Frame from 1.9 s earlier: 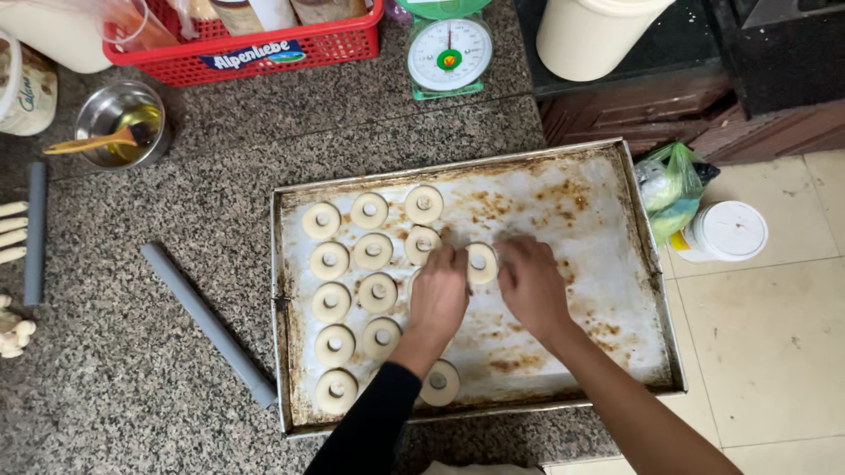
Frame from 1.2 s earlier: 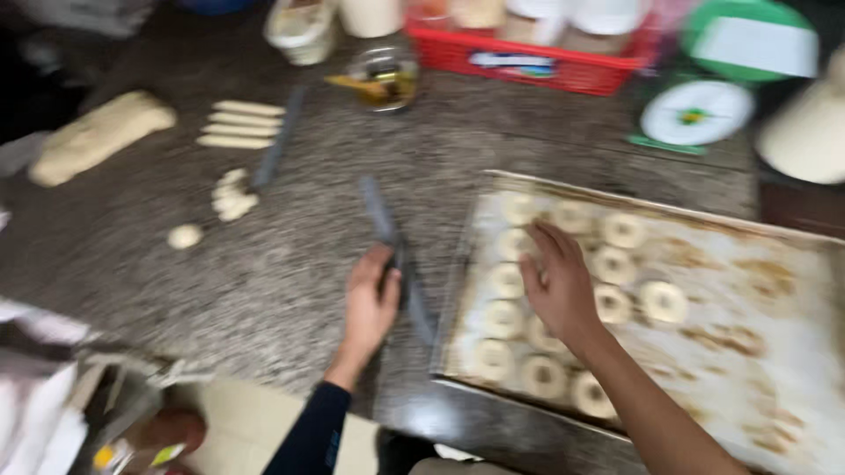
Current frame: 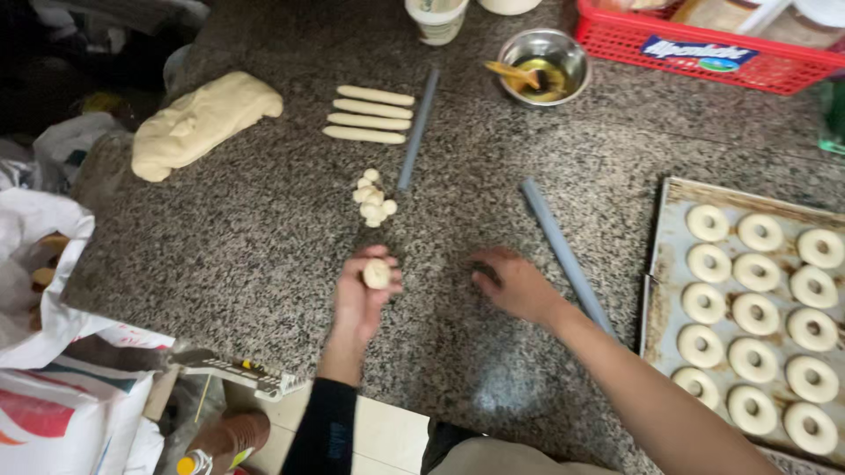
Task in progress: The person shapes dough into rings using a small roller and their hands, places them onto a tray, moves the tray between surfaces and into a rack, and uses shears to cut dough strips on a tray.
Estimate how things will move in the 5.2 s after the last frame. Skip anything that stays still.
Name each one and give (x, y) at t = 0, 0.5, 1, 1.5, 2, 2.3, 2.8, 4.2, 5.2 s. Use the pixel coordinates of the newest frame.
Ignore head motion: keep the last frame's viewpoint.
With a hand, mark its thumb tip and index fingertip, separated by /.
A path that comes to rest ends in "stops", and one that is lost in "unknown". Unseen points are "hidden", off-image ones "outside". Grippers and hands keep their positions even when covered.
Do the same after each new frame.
long gray pipe roller: (568, 260) (562, 254) (576, 234) (582, 224) (518, 327) (513, 296) (519, 333) (518, 285) (559, 271)
round dough piece: (376, 274) (487, 274) (499, 285) (513, 295) (527, 307) (527, 307) (527, 307) (527, 307) (522, 318)
left hand: (365, 255)/(381, 252) (494, 276)/(492, 268) (561, 278)/(540, 243) (563, 281)/(544, 251) (510, 332)/(504, 301) (511, 265)/(502, 230) (497, 352)/(509, 319) (513, 244)/(503, 204) (523, 308)/(515, 304)
right hand: (477, 275)/(474, 257) (564, 291)/(588, 259) (584, 286)/(606, 271) (594, 273)/(604, 269) (542, 340)/(543, 312) (542, 265)/(555, 236) (558, 349)/(552, 316) (546, 256)/(565, 224) (578, 301)/(587, 275)

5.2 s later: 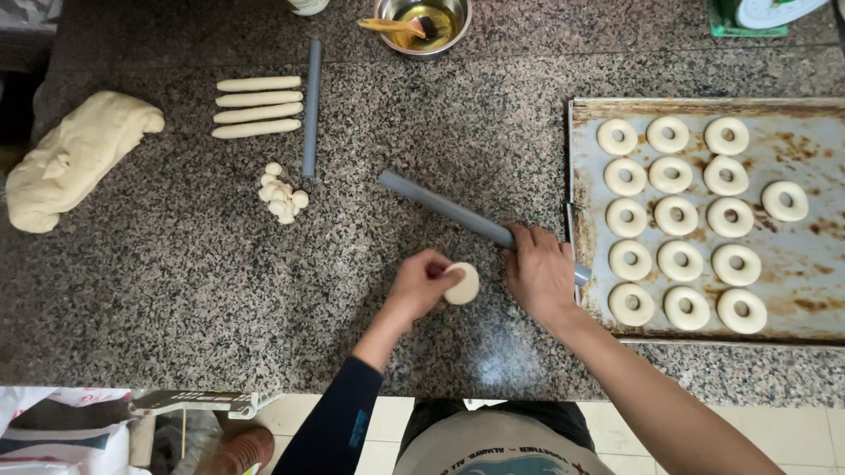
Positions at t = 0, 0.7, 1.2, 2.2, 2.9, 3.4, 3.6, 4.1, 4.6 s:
long gray pipe roller: (483, 227) (450, 263) (470, 268) (451, 300) (451, 290) (452, 293) (451, 278) (392, 274) (400, 295)
left hand: (459, 272)/(453, 270) (435, 227)/(417, 188) (431, 297)/(429, 267) (439, 310)/(427, 275) (442, 291)/(432, 257) (446, 290)/(434, 255) (440, 256)/(424, 223) (289, 230)/(288, 217) (386, 267)/(381, 276)
right hand: (507, 253)/(511, 225) (473, 224)/(490, 187) (505, 290)/(505, 264) (481, 305)/(482, 276) (478, 272)/(488, 242) (479, 277)/(487, 244) (471, 255)/(483, 217) (442, 314)/(453, 291) (358, 275)/(374, 265)

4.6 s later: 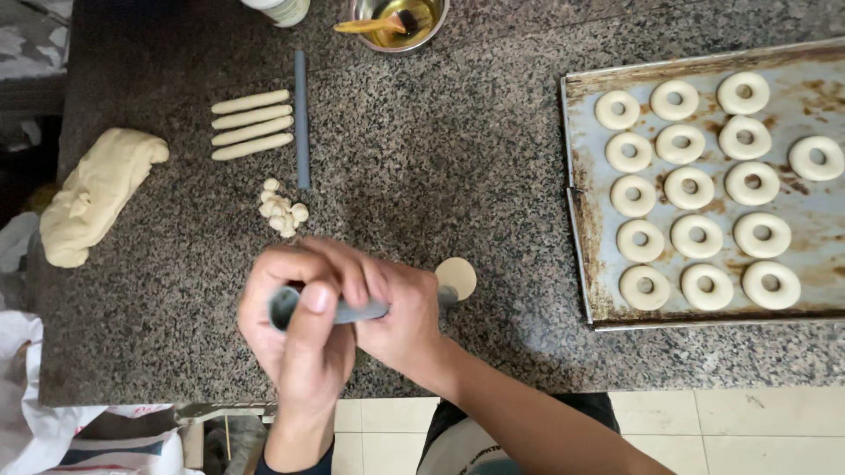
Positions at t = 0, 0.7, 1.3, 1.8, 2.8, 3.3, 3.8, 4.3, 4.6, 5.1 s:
long gray pipe roller: (363, 306) (369, 302) (378, 291) (388, 275) (547, 112) (486, 219) (499, 205) stops
round dough piece: (454, 278) (454, 278) (454, 278) (454, 278) (458, 283) (451, 281) (451, 281) (468, 278) (455, 285) (534, 264)
small dough cutout: hidden hidden hidden hidden (457, 284) (381, 255) (341, 237) (302, 220) (302, 220) hidden
left hand: (318, 288)/(329, 293) (398, 261)/(395, 309) (404, 252)/(416, 290) (412, 208)/(427, 251) (449, 280)/(449, 275) (375, 256)/(378, 256) (335, 222)/(331, 214) (461, 269)/(459, 260) (454, 287)/(449, 271) (526, 266)/(525, 254)
right hand: (333, 286)/(349, 275) (365, 282)/(383, 285) (376, 276)/(398, 286) (388, 267)/(416, 273) (524, 143)/(536, 143) (493, 245)/(483, 202) (481, 261)/(480, 246) (480, 275)/(480, 265) (469, 295)/(469, 282) (546, 265)/(545, 239)

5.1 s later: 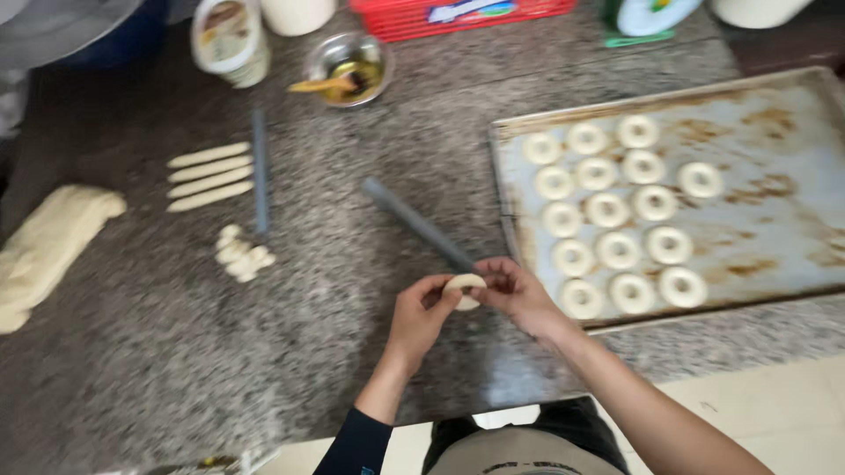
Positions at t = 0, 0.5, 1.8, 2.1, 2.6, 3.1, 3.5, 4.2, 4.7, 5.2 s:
metal baking tray with dough rings: (700, 201) (700, 201) (672, 210) (664, 211) (721, 227) outside outside outside outside outside
round dough piece: (465, 290) (645, 259) outside outside outside outside outside outside outside hidden
left hand: (458, 292)/(458, 284) (658, 250)/(643, 234) (472, 211)/(457, 211) (476, 205)/(468, 216) (528, 169)/(525, 195) (795, 198)/(764, 216) outside outside outside/(839, 380) outside
right hand: (476, 291)/(474, 269) (677, 256)/(669, 244) (752, 281)/(735, 305) (724, 297)/(709, 313) (790, 326)/(781, 338) outside outside outside outside outside

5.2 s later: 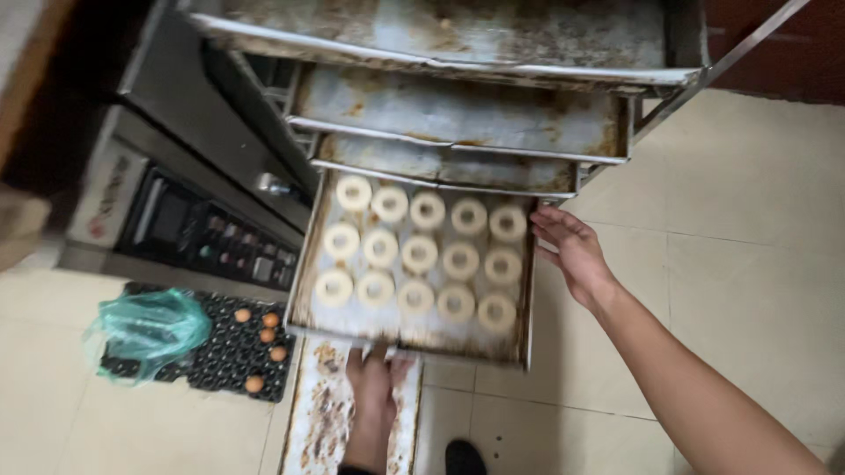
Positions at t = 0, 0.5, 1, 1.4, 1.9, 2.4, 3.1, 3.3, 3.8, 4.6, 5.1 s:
metal baking tray with dough rings: (422, 237) (418, 164) (418, 164) (418, 164) hidden hidden hidden hidden hidden hidden hidden
empty stained baking tray: (346, 416) (346, 416) (346, 416) (346, 416) (300, 474) outside outside outside outside outside outside
left hand: (386, 344)/(375, 334) (489, 185)/(484, 177) (393, 391)/(394, 343) outside outside outside outside outside outside outside outside
right hand: (551, 227)/(540, 214) (599, 233)/(583, 224) (394, 287)/(379, 294) (364, 356)/(361, 358) (383, 439)/(392, 435) outside outside outside outside outside outside

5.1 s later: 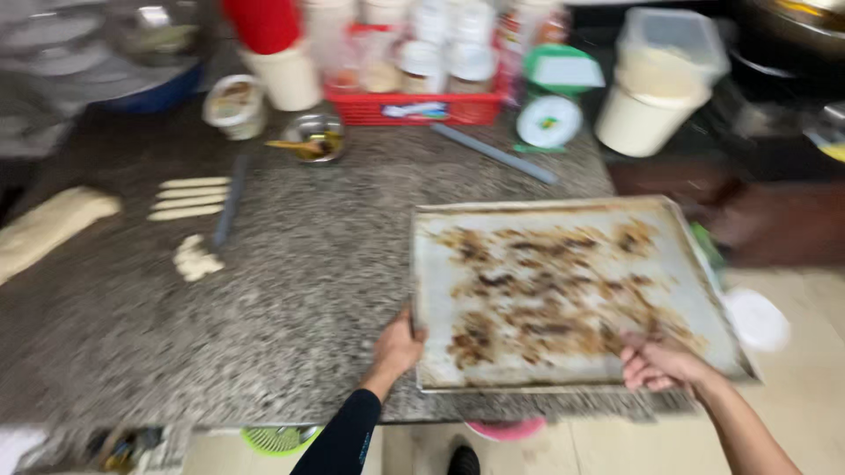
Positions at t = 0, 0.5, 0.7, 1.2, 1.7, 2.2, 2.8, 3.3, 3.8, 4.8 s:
pile of small dough scraps: (197, 259) (197, 259) (81, 215) (168, 241) (102, 255) stops
short thin gray pipe: (231, 202) (231, 202) (231, 202) (164, 158) (245, 188) stops
dough strip: (194, 182) (194, 182) (194, 182) (194, 182) (194, 182) (174, 160) (242, 197) (304, 285) (340, 356) (337, 323)
left hand: (423, 323)/(412, 303) (256, 296)/(234, 278) (230, 277)/(193, 252) (221, 255)/(216, 256) (155, 197)/(149, 184) (196, 186)/(197, 181) (204, 203)/(215, 190) (297, 274)/(301, 264) (311, 341)/(311, 312) (320, 307)/(330, 281)
right hand: (623, 334)/(626, 358) (364, 229)/(363, 234) (297, 224)/(302, 232) (227, 216)/(231, 208) (220, 184)/(225, 173) (238, 180)/(239, 171) (279, 203)/(278, 197) (351, 266)/(356, 256) (312, 344)/(327, 310) (322, 296)/(333, 269)

